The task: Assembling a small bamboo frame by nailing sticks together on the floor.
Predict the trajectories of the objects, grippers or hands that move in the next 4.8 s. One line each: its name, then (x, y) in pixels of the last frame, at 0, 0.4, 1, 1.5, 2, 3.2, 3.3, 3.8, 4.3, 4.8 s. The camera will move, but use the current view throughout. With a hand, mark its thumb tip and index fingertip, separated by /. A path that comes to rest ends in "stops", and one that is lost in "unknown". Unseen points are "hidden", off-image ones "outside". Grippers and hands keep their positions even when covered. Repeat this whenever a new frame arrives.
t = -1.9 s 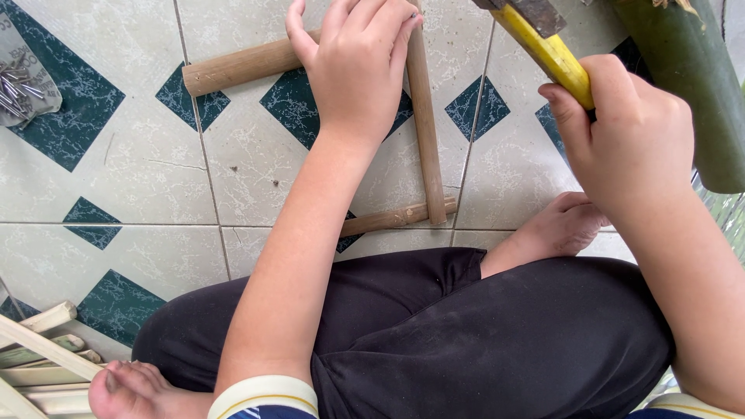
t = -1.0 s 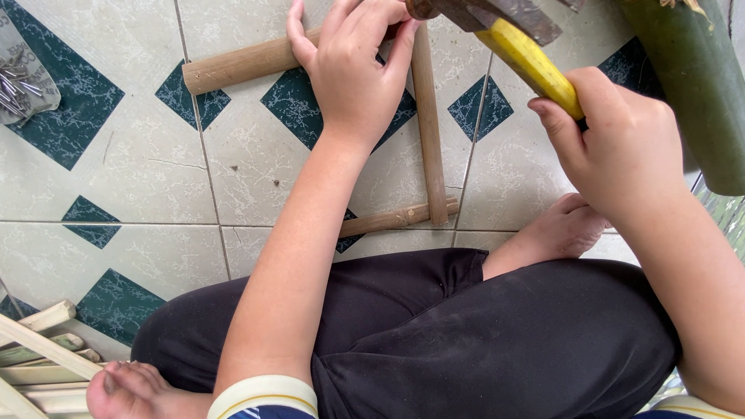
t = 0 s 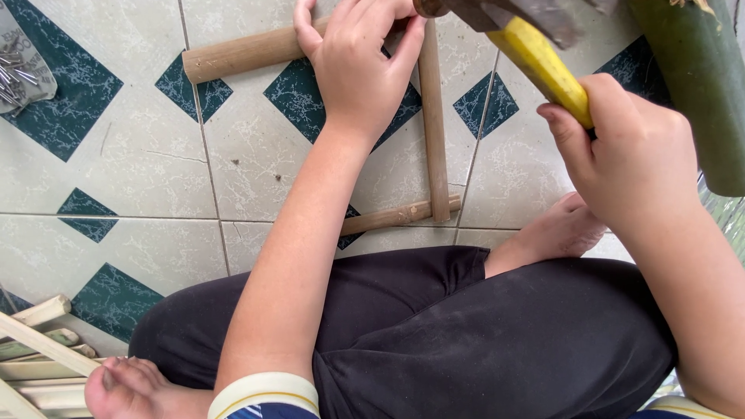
claw hammer with yellow and black handle: (573, 100) (566, 106) (568, 105) (568, 106) (572, 106) (595, 67) (601, 67) (587, 82) stops
wide brown split bamboo piece: (300, 42) (301, 41) (302, 41) (298, 41) (297, 39) (302, 43) (303, 41) (295, 47) (292, 59) (286, 64)
left hand: (410, 15)/(413, 30) (411, 17)/(410, 27) (412, 15)/(412, 27) (413, 14)/(411, 27) (410, 19)/(411, 26) (422, 10)/(428, 13) (416, 19)/(427, 5) (383, 44)/(395, 9) (380, 55)/(388, 16) (368, 59)/(376, 21)
right hand: (550, 111)/(582, 105) (541, 118)/(573, 108) (545, 116)/(580, 111) (544, 115)/(576, 109) (547, 115)/(577, 110) (567, 77)/(614, 75) (574, 81)/(618, 73) (449, 169)/(476, 167) (421, 120)/(444, 99) (412, 127)/(435, 102)

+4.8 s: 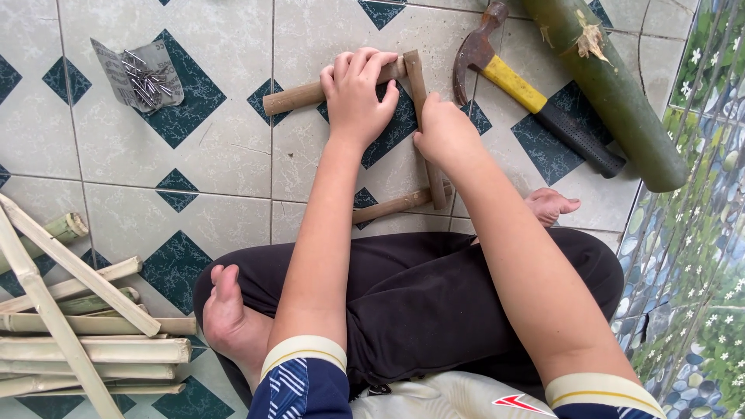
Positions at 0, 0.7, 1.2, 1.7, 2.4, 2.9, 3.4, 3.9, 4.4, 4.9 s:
claw hammer with yellow and black handle: (532, 100) (532, 100) (532, 100) (528, 99) (521, 76) (507, 59) (513, 71) (482, 106) (477, 104) (473, 105)
left hand: (389, 84)/(395, 63) (389, 89)/(396, 67) (418, 81)/(407, 48) (423, 82)/(410, 52) (421, 76)/(408, 48) (414, 71)/(407, 65) (413, 68)/(411, 71) (412, 71)/(408, 82) stops
right hand: (417, 134)/(433, 118) (415, 135)/(431, 117) (417, 137)/(429, 115) (485, 106)/(523, 79) (503, 81)/(520, 74) (482, 49)/(501, 71) (488, 57)/(504, 80) (463, 110)/(485, 118) (458, 106)/(477, 112) (457, 107)/(476, 114)

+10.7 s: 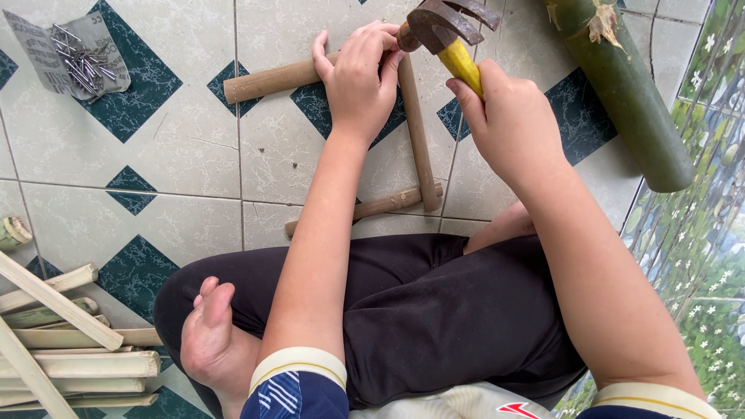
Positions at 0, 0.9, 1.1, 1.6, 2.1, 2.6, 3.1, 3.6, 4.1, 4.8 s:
claw hammer with yellow and black handle: (475, 84) (470, 86) (467, 89) (463, 89) (464, 94) (485, 78) (529, 64) (527, 72) stops
wide brown split bamboo piece: (313, 71) (312, 70) (311, 69) (311, 69) (309, 69) (313, 69) (319, 69) (322, 92) (322, 81) (321, 85)
left hand: (396, 49)/(398, 54) (396, 48)/(398, 47) (393, 47)/(398, 43) (392, 50)/(397, 45) (394, 50)/(395, 45) (393, 55)/(391, 62) (348, 76)/(357, 51) (347, 92)/(359, 72) (354, 85)/(363, 61) (420, 80)/(400, 43)
right hand: (457, 84)/(481, 101) (449, 89)/(478, 102) (446, 92)/(475, 102) (444, 92)/(473, 103) (443, 97)/(472, 107) (464, 79)/(494, 97) (492, 51)/(523, 51) (493, 65)/(517, 52) (497, 64)/(517, 51) (491, 62)/(508, 50)

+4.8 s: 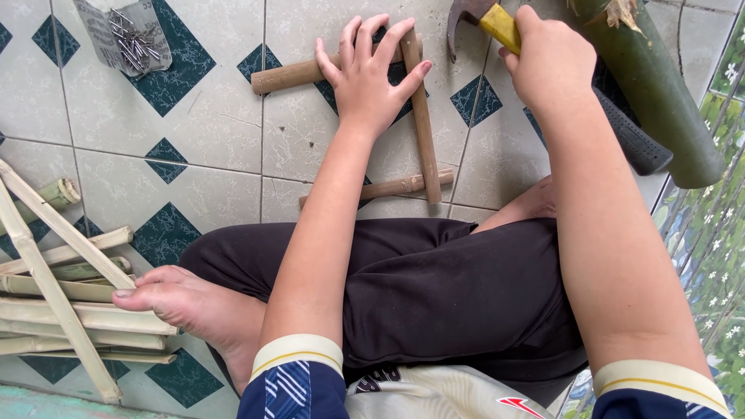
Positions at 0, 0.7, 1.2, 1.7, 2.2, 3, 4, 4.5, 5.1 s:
claw hammer with yellow and black handle: (536, 56) (535, 54) (524, 58) (513, 64) (508, 65) (510, 57) (509, 48) (519, 48) (531, 45)
wide brown split bamboo piece: (335, 66) (336, 68) (336, 66) (330, 66) (331, 68) (333, 65) (332, 65) (317, 53) (295, 25)
left hand: (428, 63)/(411, 27) (428, 61)/(413, 32) (425, 59)/(413, 31) (413, 53)/(413, 47) (405, 49)/(410, 41) (374, 61)/(393, 27) (310, 72)/(310, 32) (272, 101)/(268, 93) (232, 62)/(237, 71)
right hand: (504, 50)/(521, 37) (510, 48)/(524, 38) (486, 52)/(514, 81) (483, 58)/(520, 86) (476, 59)/(509, 84) (481, 49)/(508, 72) (485, 44)/(515, 69) (491, 37)/(513, 50) (500, 39)/(520, 48)

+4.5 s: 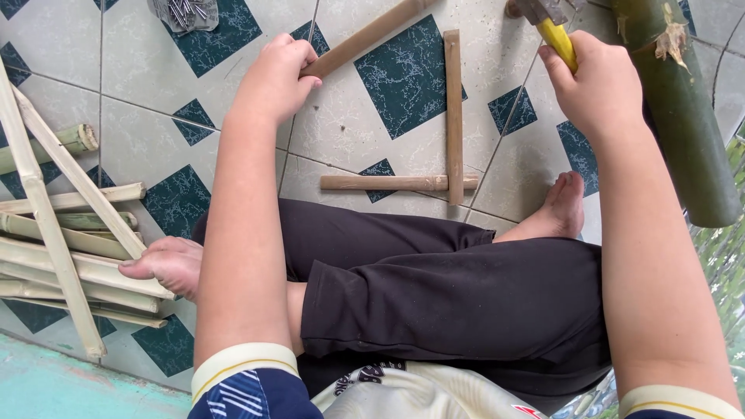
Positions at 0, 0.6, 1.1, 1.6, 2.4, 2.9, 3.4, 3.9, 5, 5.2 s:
claw hammer with yellow and black handle: (573, 63) (588, 62) (568, 82) (563, 106) (562, 120) stops
wide brown split bamboo piece: (368, 37) outside outside (307, 6) (369, 56) (380, 52) (392, 44) (376, 55) outside outside
left hand: (314, 78)/(312, 69) (304, 25)/(308, 35) (308, 20)/(285, 9) outside outside (364, 2)/outside outside outside outside outside
right hand: (543, 50)/(561, 66) (554, 52)/(570, 64) (541, 85)/(554, 81) (546, 111)/(575, 101) (373, 83)/(375, 105) (387, 74)/(408, 102) (392, 66)/(400, 91) (399, 105)/(424, 112) (484, 7)/(491, 4) (478, 11)/(485, 8)

